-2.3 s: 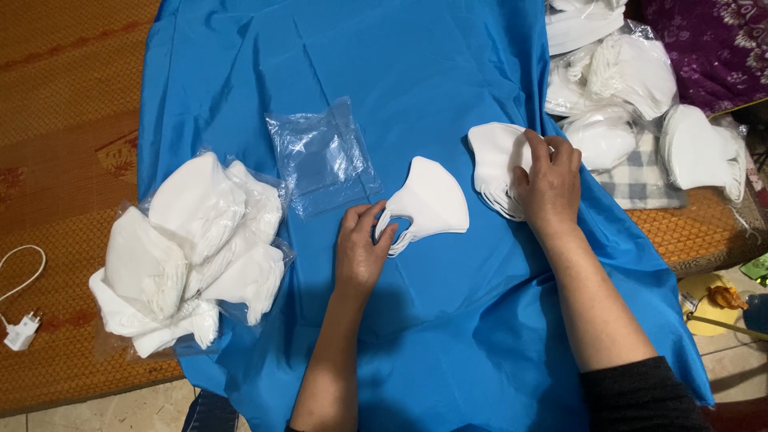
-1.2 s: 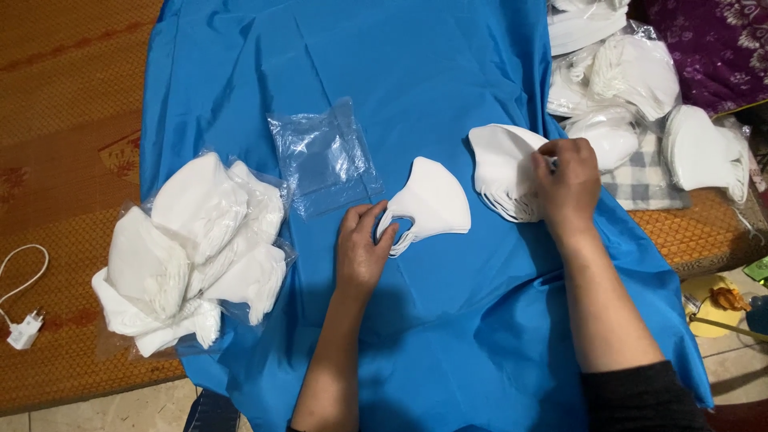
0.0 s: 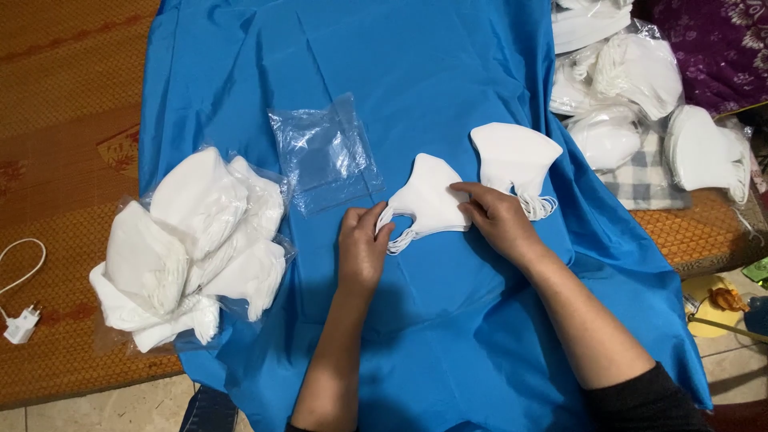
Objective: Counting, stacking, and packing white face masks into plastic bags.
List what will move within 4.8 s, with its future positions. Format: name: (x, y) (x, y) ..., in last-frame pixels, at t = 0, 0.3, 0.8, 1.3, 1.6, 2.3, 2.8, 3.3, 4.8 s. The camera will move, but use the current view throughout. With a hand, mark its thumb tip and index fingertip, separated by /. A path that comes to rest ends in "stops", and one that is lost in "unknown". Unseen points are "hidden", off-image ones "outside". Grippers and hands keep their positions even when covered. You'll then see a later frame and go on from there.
white face mask: (515, 156) (515, 156) (515, 156) (511, 159) (510, 159) (450, 190) (432, 191) (429, 196) (432, 197)
left hand: (389, 224)/(380, 206) (385, 227)/(381, 210) (389, 227)/(380, 208) (392, 221)/(378, 205) (391, 220)/(379, 204) (421, 234)/(389, 182) (381, 217)/(380, 200) (385, 227)/(379, 209) (390, 221)/(375, 202)
right hand: (463, 203)/(453, 183) (464, 205)/(449, 194) (512, 172)/(509, 153) (533, 169)/(546, 135) (533, 171)/(549, 137) (494, 192)/(498, 177) (465, 198)/(465, 167) (461, 201)/(448, 187) (530, 169)/(547, 125)

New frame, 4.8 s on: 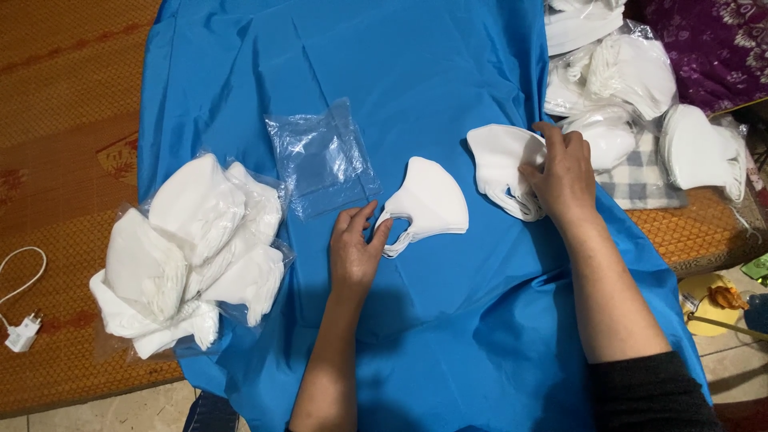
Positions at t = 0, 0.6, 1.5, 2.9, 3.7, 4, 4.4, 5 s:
white face mask: (505, 160) (504, 158) (429, 188) (428, 198) (428, 198) (428, 198) hidden hidden
white face mask: hidden hidden (509, 158) (503, 160) (503, 161) (483, 163) (425, 185) (423, 196)
left hand: (388, 223)/(373, 205) (388, 222)/(373, 201) (372, 216)/(370, 196) (388, 223)/(371, 205) (385, 222)/(371, 202) (395, 220)/(382, 193) (363, 214)/(356, 188) (382, 228)/(375, 209)
right hand: (527, 170)/(543, 126) (536, 152)/(539, 145) (462, 196)/(462, 165) (528, 170)/(543, 133) (538, 151)/(540, 146) (520, 167)/(524, 155) (461, 205)/(461, 168) (459, 206)/(447, 184)

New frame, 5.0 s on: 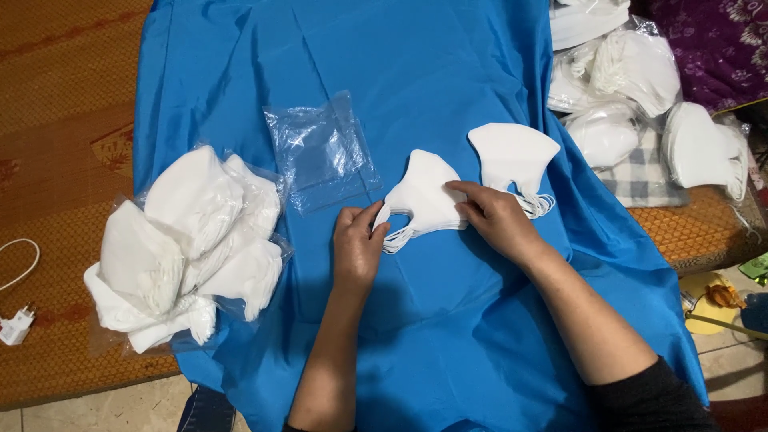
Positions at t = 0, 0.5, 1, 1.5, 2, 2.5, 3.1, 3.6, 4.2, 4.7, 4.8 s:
white face mask: (514, 156) (514, 156) (514, 156) (507, 155) (506, 156) (505, 156) (502, 154) (435, 185) (427, 193) stops
left hand: (383, 224)/(376, 205) (384, 226)/(377, 207) (387, 219)/(369, 201) (388, 220)/(371, 200) (389, 220)/(371, 198) (390, 221)/(372, 198) (398, 218)/(385, 190) (379, 214)/(370, 186) (381, 222)/(377, 203) (384, 226)/(375, 205) (388, 226)/(373, 202)
right hand: (462, 203)/(450, 181) (462, 203)/(449, 186) (531, 164)/(548, 126) (529, 167)/(544, 127) (526, 168)/(538, 123) (526, 170)/(529, 127) (536, 154)/(538, 146) (468, 196)/(468, 159) (456, 194)/(447, 174) (457, 190)/(453, 178) (474, 178)/(474, 163)

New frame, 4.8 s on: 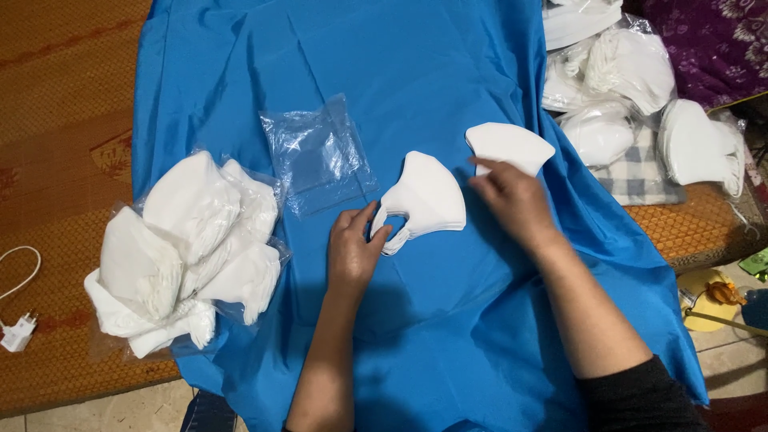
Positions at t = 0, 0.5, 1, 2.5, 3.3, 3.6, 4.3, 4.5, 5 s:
white face mask: (509, 152) (505, 157) (503, 156) (426, 180) (423, 193) stops
left hand: (387, 228)/(371, 204) (384, 219)/(369, 199) (385, 220)/(372, 199) (369, 213)/(362, 188) (382, 226)/(373, 206) (386, 220)/(367, 198) (386, 220)/(373, 197) (386, 220)/(373, 197) (388, 218)/(377, 192)
right hand: (471, 179)/(471, 163) (525, 165)/(544, 132) (523, 167)/(543, 134) (466, 188)/(463, 160) (455, 198)/(441, 186) (522, 162)/(525, 135) (526, 168)/(537, 128) (525, 169)/(534, 128) (536, 146)/(540, 143)

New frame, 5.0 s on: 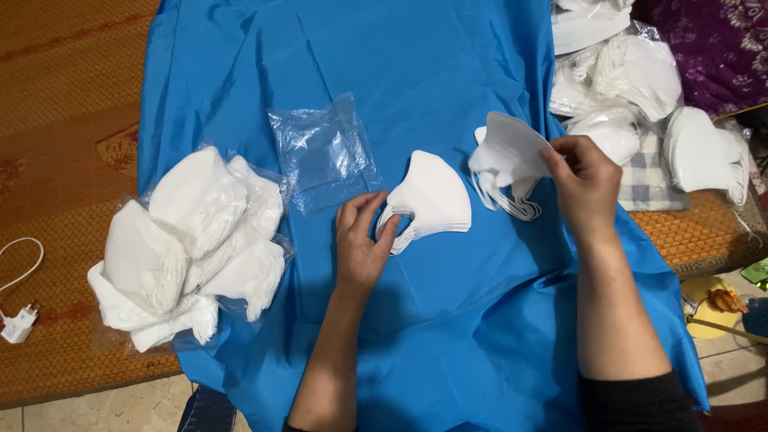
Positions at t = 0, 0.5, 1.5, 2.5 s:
white face mask: (511, 150) (444, 184) (428, 193) (432, 191)
right hand: (544, 150)/(549, 147) (480, 192)/(479, 171) (461, 190)/(447, 185) (518, 174)/(540, 121)

